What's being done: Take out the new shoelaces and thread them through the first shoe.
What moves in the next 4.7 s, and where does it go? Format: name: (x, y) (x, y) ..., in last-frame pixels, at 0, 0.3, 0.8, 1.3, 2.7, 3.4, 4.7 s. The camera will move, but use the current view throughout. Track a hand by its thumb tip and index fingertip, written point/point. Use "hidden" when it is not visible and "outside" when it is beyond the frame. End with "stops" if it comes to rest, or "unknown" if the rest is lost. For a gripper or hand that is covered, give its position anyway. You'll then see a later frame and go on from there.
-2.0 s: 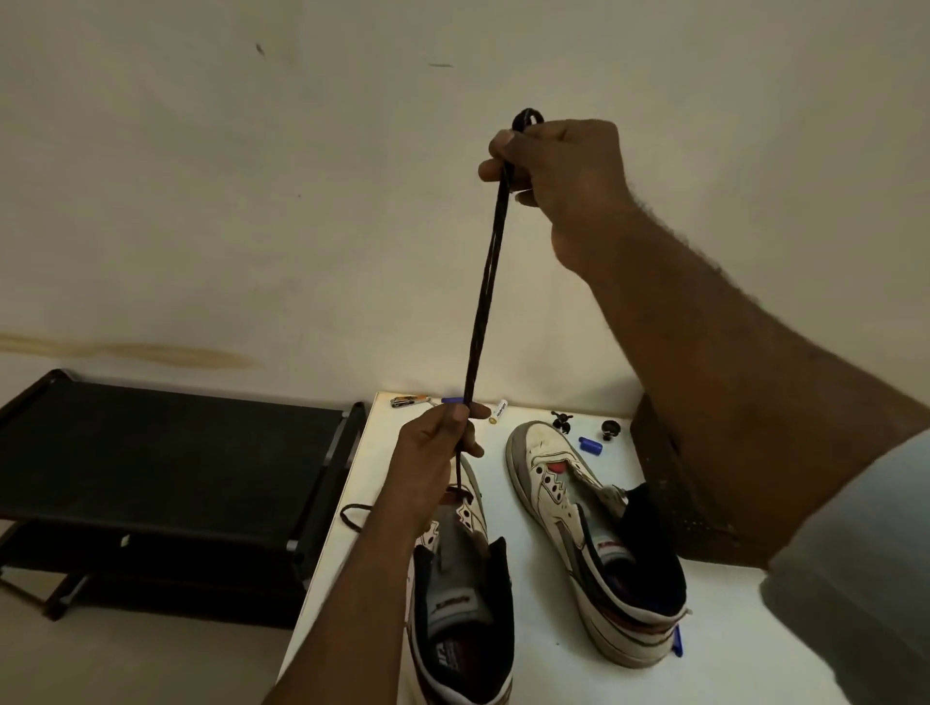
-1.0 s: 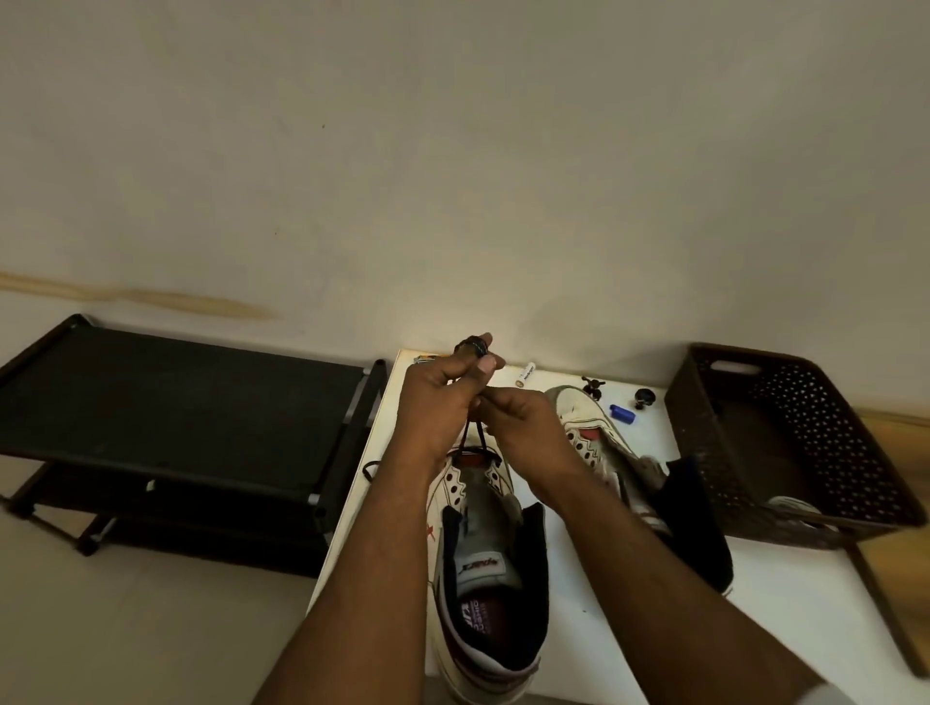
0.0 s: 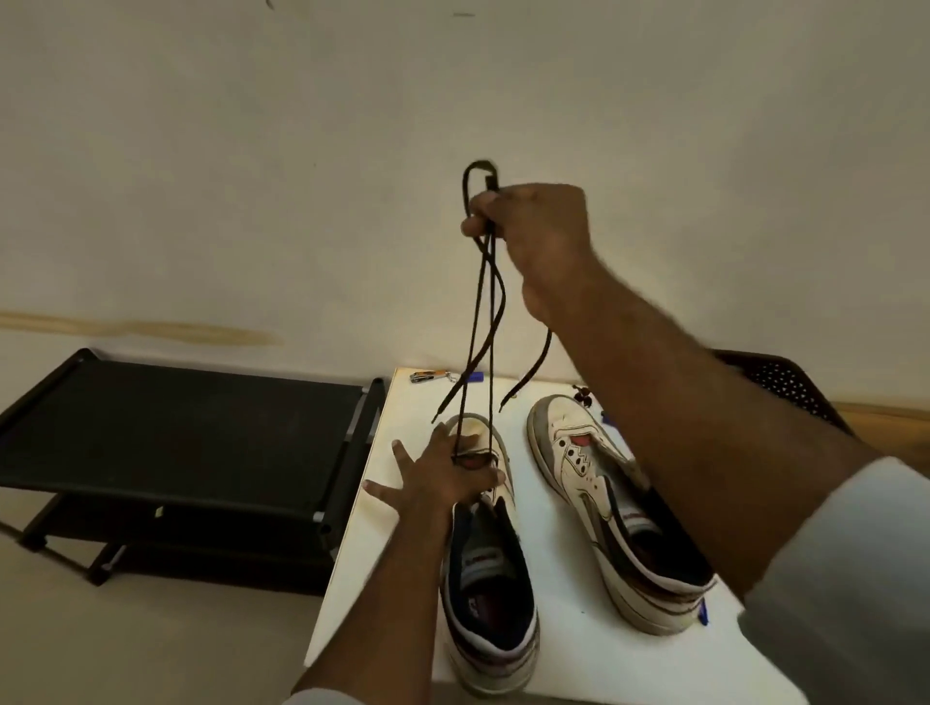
black shoelace: (488, 298) (481, 315) (472, 344) (500, 399) (494, 431) (500, 436) (493, 449)
left hand: (514, 472)/(454, 424) (509, 464)/(470, 424) (471, 393)/(479, 410) (496, 389)/(488, 422) (459, 460)/(460, 471) (475, 476)/(478, 471) (494, 495)/(470, 451)
right hand: (484, 205)/(479, 208) (490, 219)/(477, 225) (467, 284)/(462, 277) (475, 444)/(463, 451) (518, 458)/(513, 479) (495, 469)/(482, 479) (526, 415)/(518, 416)

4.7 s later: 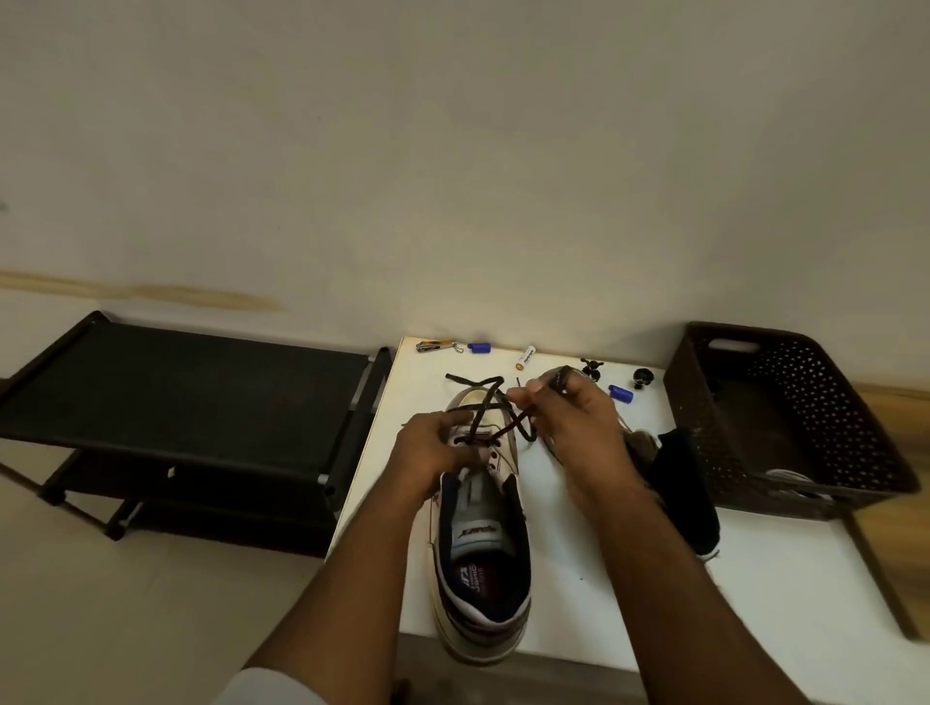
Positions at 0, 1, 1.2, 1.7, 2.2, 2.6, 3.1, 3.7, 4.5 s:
black shoelace: (497, 414) (490, 428) (514, 405) (518, 416) (573, 443) (665, 343) (776, 19) hidden hidden
left hand: (497, 462)/(475, 419) (488, 390)/(493, 414) (457, 397)/(459, 403) (505, 400)/(508, 405) (545, 451)/(516, 448) (520, 198)/(516, 215) unknown
right hand: (531, 382)/(523, 382) (502, 407)/(493, 390) (616, 372)/(613, 369) (524, 409)/(521, 366) (616, 307)/(621, 298) (746, 24)/outside unknown

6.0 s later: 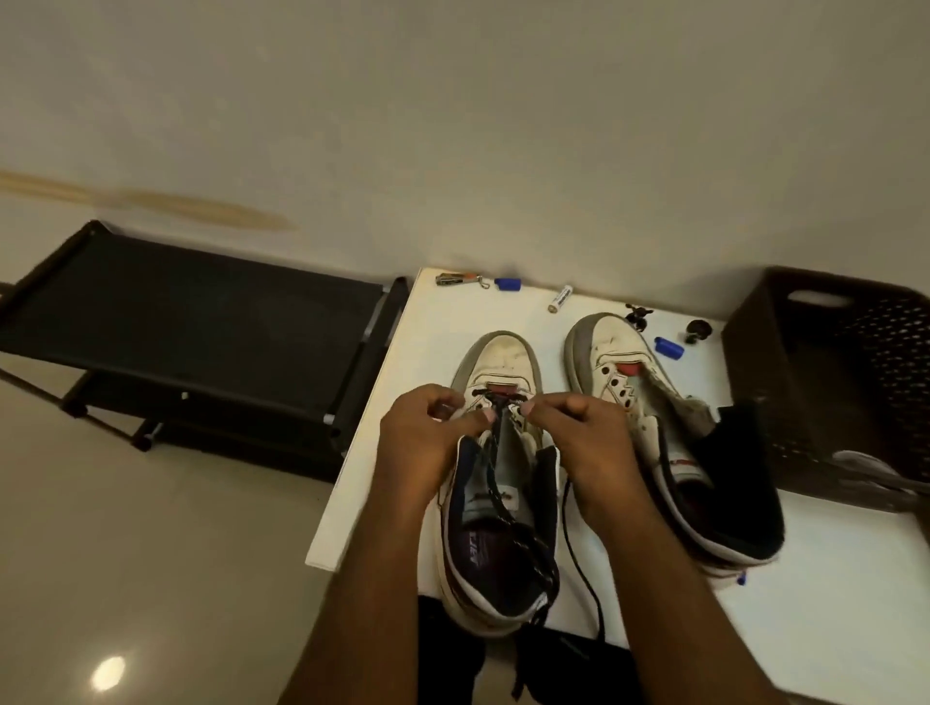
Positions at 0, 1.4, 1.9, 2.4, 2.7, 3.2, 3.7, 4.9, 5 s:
black shoelace: (501, 494) (508, 484) (507, 490) (496, 485) (495, 487) (494, 476) (501, 476) (490, 427) (498, 431)
white and navy sneaker: (497, 483) (519, 482) (516, 479) (504, 473) (504, 476) (504, 474) (507, 473) (506, 465) (509, 464)
left hand: (493, 408)/(470, 403) (457, 401)/(479, 400) (477, 412)/(484, 412) (473, 407)/(484, 403) (469, 391)/(476, 403) (441, 369)/(450, 363) (489, 385)/(488, 363) (286, 353)/(275, 346) (326, 338)/(251, 315)
right hand: (528, 405)/(522, 406) (506, 403)/(502, 396) (502, 400)/(500, 392) (500, 395)/(495, 389) (497, 396)/(492, 392) (491, 399)/(486, 400) (506, 401)/(502, 399) (539, 350)/(536, 409) (536, 354)/(525, 404)

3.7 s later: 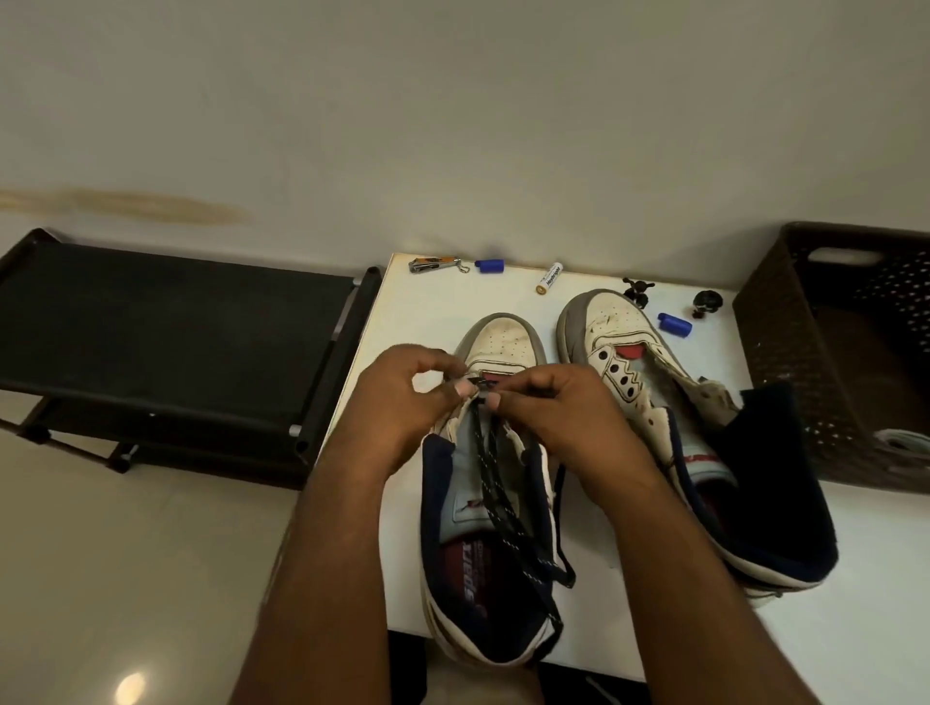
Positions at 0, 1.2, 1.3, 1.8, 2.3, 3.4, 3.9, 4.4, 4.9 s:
black shoelace: (491, 487) (467, 434) (478, 440) (477, 405) (475, 424) (569, 412) (610, 471) (549, 354) (542, 353)
left hand: (469, 382)/(467, 356) (219, 361)/(207, 353) (267, 340)/(171, 318) (294, 342)/(294, 327) (455, 389)/(461, 384) (464, 348)/(467, 338) (515, 369)/(528, 350) (526, 333)/(543, 321) (540, 352)/(560, 341)
right hand: (488, 400)/(483, 398) (521, 337)/(521, 410) (517, 342)/(509, 403) (507, 379)/(551, 417) (513, 396)/(514, 385) (558, 346)/(543, 364) (549, 340)/(543, 353) (553, 342)/(553, 356) (545, 336)/(546, 350)

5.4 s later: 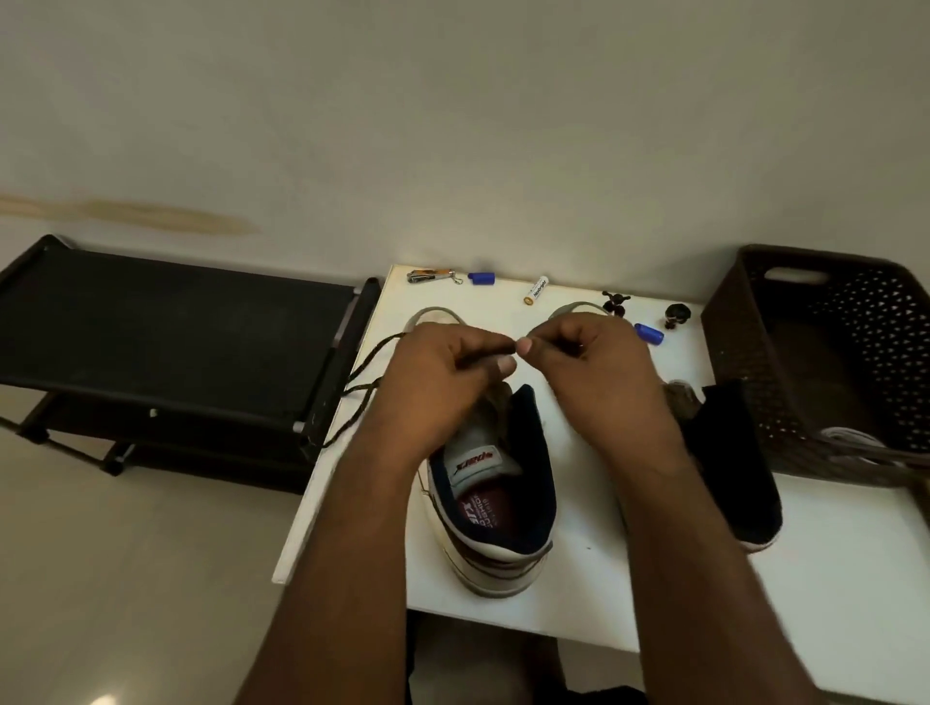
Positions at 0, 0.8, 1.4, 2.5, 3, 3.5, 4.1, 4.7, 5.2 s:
black shoelace: (375, 381) (469, 390) (485, 388) (476, 382) (484, 390) (505, 383) (491, 391) (473, 385) (476, 392)
white and navy sneaker: (481, 462) (454, 473) (461, 478) (457, 472) (450, 473) (452, 475) (452, 475) (446, 472) (441, 473)
left hand: (506, 357)/(520, 328) (466, 393)/(474, 399) (481, 391)/(485, 399) (476, 386)/(481, 376) (442, 395)/(442, 332) (442, 388)/(465, 352) (471, 385)/(461, 381) (449, 377)/(438, 372) (449, 373)/(434, 371)
right hand: (521, 335)/(518, 347) (462, 388)/(486, 400) (515, 424)/(493, 398) (490, 391)/(485, 394) (501, 389)/(489, 373) (550, 341)/(548, 285) (506, 392)/(477, 383) (505, 387)/(493, 388) (510, 389)/(504, 391)

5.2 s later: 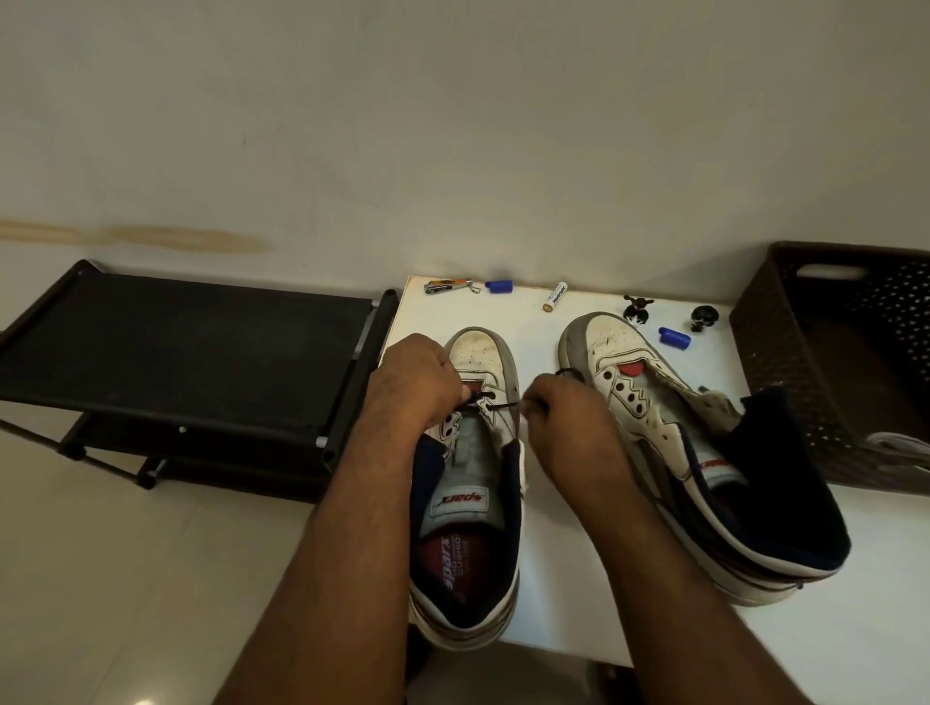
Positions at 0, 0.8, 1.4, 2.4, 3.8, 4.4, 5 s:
black shoelace: (497, 404) (478, 398) (488, 401) (490, 398) (502, 369) (486, 394) (475, 400)
white and navy sneaker: (465, 490) (469, 488) (466, 487) (465, 490) (465, 490) (466, 489) (484, 484)
left hand: (469, 386)/(454, 383) (467, 382)/(445, 376) (462, 381)/(437, 373) (445, 353)/(446, 350) (442, 357)/(431, 374) (483, 410)/(438, 425) (456, 414)/(454, 408)
right hand: (532, 400)/(526, 403) (498, 405)/(484, 382) (529, 404)/(519, 407) (520, 361)/(507, 353) (559, 370)/(552, 347) (489, 385)/(483, 374) (480, 410)/(471, 404)

